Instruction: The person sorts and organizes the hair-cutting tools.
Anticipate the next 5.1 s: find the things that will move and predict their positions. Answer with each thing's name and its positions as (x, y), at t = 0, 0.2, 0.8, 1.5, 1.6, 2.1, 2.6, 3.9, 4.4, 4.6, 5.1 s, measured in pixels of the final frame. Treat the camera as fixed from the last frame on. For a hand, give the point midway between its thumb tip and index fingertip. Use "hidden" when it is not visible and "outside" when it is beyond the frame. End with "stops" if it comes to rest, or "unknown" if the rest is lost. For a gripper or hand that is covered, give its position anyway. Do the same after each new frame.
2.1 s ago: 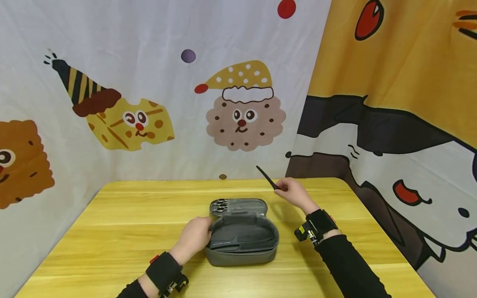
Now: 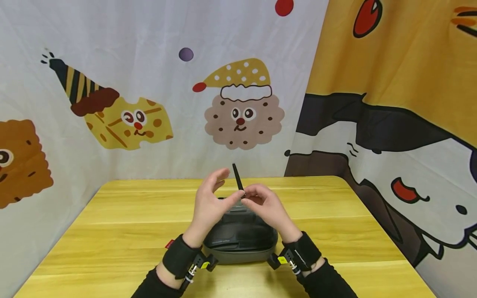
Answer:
black hair clip: (238, 179) (237, 182) (235, 186) (235, 193) (235, 194) (234, 203) (235, 213) (231, 224) (229, 227) (227, 228) (223, 229)
left hand: (236, 182) (236, 182) (237, 186) (238, 190) (237, 191) (238, 203) (239, 216) (235, 225) (235, 224) (235, 218) (218, 201)
right hand: (244, 198) (242, 200) (240, 203) (245, 202) (248, 202) (259, 205) (266, 210) (269, 225) (270, 225) (269, 223) (270, 212)

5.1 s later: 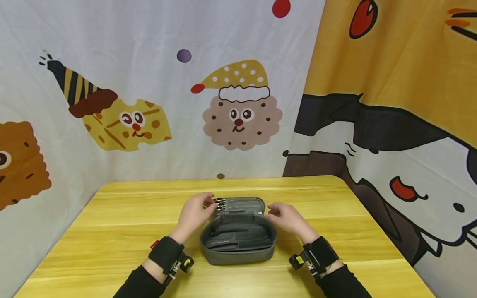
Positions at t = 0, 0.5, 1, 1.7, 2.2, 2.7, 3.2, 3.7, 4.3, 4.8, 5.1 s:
left hand: (217, 201) (208, 202) (209, 207) (210, 208) (210, 207) (212, 207) (212, 208) (211, 212) (211, 211) (211, 203) (210, 203)
right hand: (269, 212) (268, 206) (266, 205) (262, 208) (263, 206) (263, 201) (264, 201) (265, 204) stops

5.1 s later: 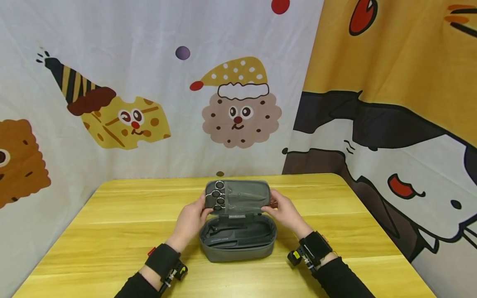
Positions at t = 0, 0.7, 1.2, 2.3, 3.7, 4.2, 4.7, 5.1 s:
gray zippered tool case: (238, 225) (238, 234) (239, 236) (239, 236) (241, 235) (240, 233) (236, 228) (234, 224)
left hand: (210, 201) (211, 216) (211, 219) (208, 222) (218, 240) (216, 235) (213, 219) (213, 209)
right hand: (263, 203) (264, 213) (268, 216) (267, 219) (265, 222) (266, 224) (263, 227) (262, 231)

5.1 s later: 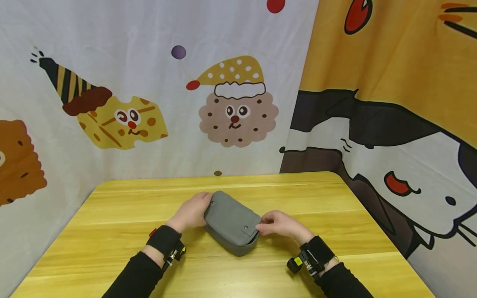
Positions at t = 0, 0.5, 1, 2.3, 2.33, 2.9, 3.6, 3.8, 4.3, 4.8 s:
left hand: (211, 208) (209, 198) (206, 201) (215, 222) unknown
right hand: (259, 230) (251, 238) (253, 229) (250, 229) (250, 229) (253, 230) (256, 226) (256, 226) (256, 231) (251, 237)

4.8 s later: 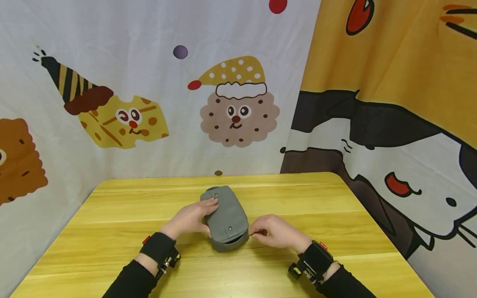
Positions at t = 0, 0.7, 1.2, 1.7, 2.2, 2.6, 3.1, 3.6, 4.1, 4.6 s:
gray zippered tool case: (226, 219) (226, 219) (226, 219) (230, 217) (234, 213) (236, 208) stops
left hand: (216, 222) (216, 222) (216, 223) (221, 224) (230, 224) (237, 228) (243, 224) (233, 216) (230, 204) (228, 202)
right hand: (252, 237) (238, 246) (236, 249) (247, 243) (261, 234) (268, 223) (270, 215) stops

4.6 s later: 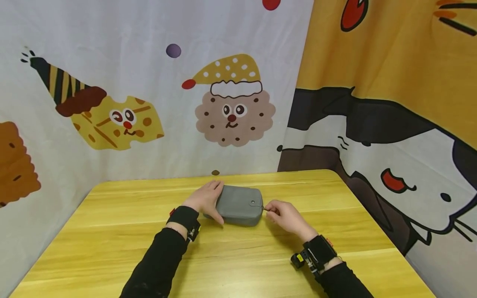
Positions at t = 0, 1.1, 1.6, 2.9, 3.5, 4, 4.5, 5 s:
right hand: (268, 214) (269, 213) (269, 216) (264, 223) (262, 223) (257, 225) (252, 225) (244, 225)

